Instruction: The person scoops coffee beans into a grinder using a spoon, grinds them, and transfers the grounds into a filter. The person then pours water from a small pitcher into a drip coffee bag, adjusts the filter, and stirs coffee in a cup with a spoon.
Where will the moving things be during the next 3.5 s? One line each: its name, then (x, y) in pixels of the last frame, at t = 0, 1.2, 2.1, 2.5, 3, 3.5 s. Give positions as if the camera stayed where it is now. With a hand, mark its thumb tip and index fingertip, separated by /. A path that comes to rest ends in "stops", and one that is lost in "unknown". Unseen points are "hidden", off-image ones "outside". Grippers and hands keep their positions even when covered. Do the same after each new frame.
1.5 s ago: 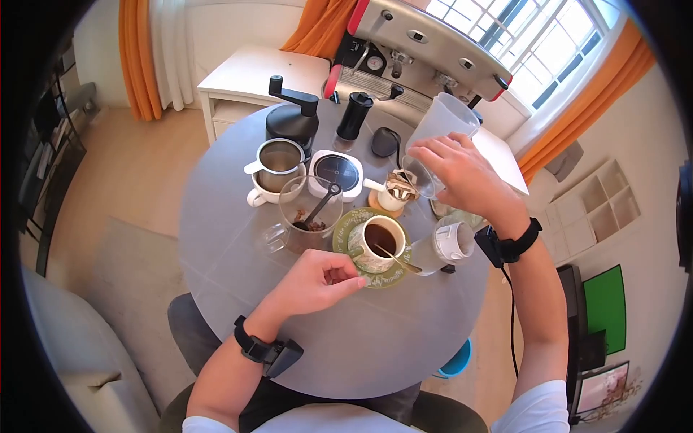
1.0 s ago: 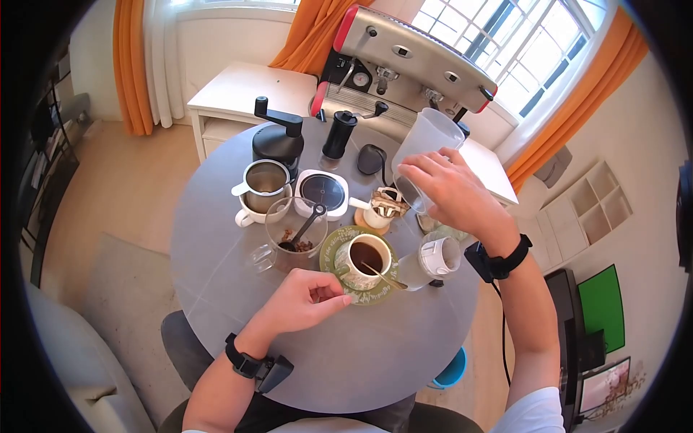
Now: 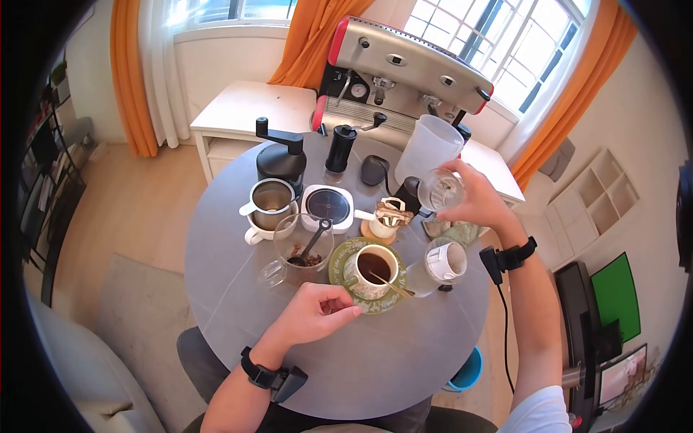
small clear glass pitcher: (441, 192) (425, 228) stops
left hand: (359, 312)/(353, 314) (354, 332)/(357, 330) (385, 219)/(388, 201) (387, 215)/(385, 205) (399, 203)/(391, 196) (401, 208)/(395, 200)
right hand: (446, 214)/(441, 174) (491, 230)/(488, 221) (491, 239)/(484, 237) (489, 239)/(484, 239) stops

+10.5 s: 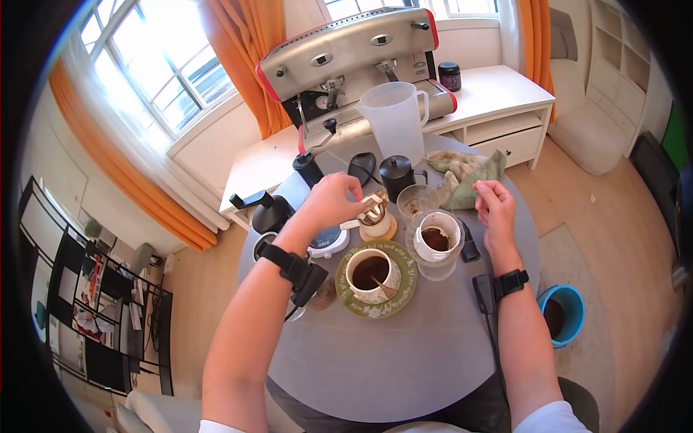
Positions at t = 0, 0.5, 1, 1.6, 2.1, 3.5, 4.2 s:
right hand: (480, 183)/(477, 188) (477, 184)/(472, 184) (442, 267)/(433, 193) (440, 253)/(436, 189) (440, 258)/(432, 194) (461, 229)/(452, 165) (478, 176)/(469, 178)

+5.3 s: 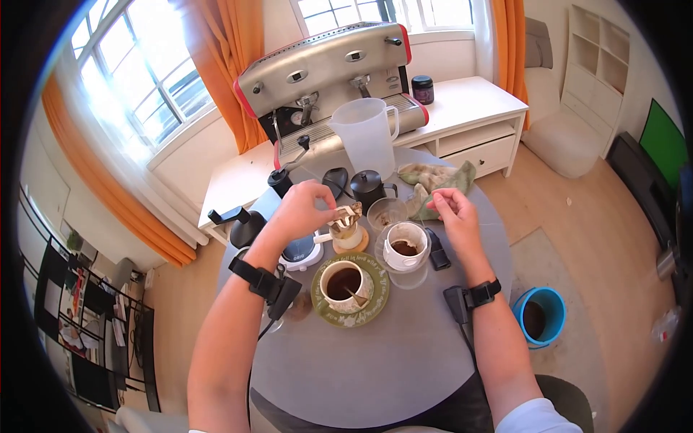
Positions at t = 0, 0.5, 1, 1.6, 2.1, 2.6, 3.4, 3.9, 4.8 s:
brown-stained drip coffee bag: (344, 220) (415, 222) (412, 235) stops
small white Coffee mug: (346, 236) (346, 236) (346, 234) (345, 231) (343, 233) (341, 233) (338, 232) (326, 243) (328, 264)
left hand: (335, 216)/(328, 211) (402, 216)/(396, 209) (401, 238)/(402, 208) (315, 246)/(314, 233) (316, 246)/(317, 236) (312, 243)/(314, 236) (313, 243)/(309, 240) (298, 262)/(293, 263) (298, 283)/(289, 282)

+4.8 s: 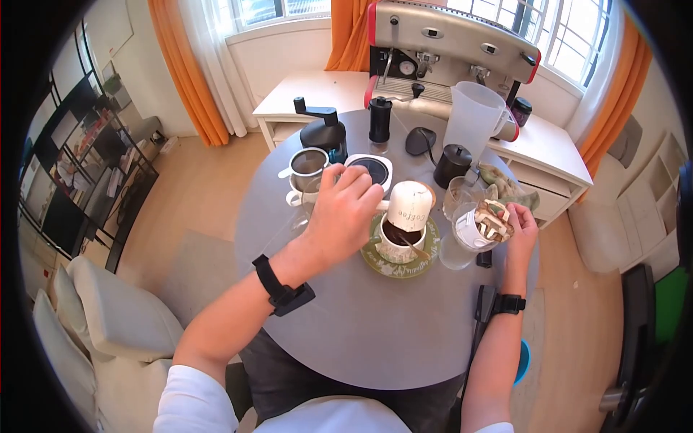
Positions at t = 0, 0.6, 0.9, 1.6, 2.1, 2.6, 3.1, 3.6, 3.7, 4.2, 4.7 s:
small white Coffee mug: (409, 206) (419, 203) (415, 202) (411, 221) (413, 212) (413, 212) (415, 201) (426, 180) (427, 182) (423, 187) (422, 189)
left hand: (373, 207)/(371, 202) (379, 205)/(380, 199) (377, 205)/(376, 198) (371, 214)/(377, 213) (375, 211)/(378, 208) (374, 213)/(375, 207) (378, 207)/(378, 200) (402, 176)/(393, 175) (403, 179)/(394, 180) (401, 185)/(398, 180) (448, 168)/(448, 151)

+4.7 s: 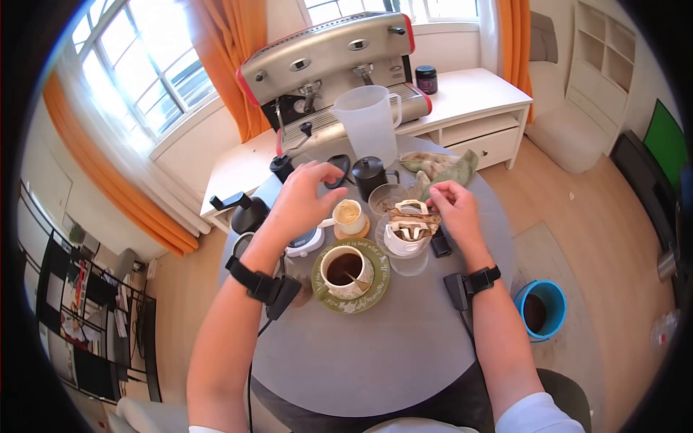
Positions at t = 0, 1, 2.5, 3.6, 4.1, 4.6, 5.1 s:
brown-stained drip coffee bag: (413, 221) (376, 179) (346, 208) stops
small gold metal spoon: (356, 280) (356, 280) (356, 280) (356, 280) (342, 267) (344, 271) (340, 282)
left hand: (345, 196)/(340, 179) (364, 170)/(356, 167) (315, 229)/(315, 232) (220, 294)/(231, 313) (234, 289)/(243, 309) stops
right hand: (432, 190)/(430, 192) (432, 190)/(430, 192) (434, 189)/(432, 190) (377, 313)/(376, 279) (345, 263)/(349, 259) (344, 279)/(345, 273) (352, 286)/(346, 278)

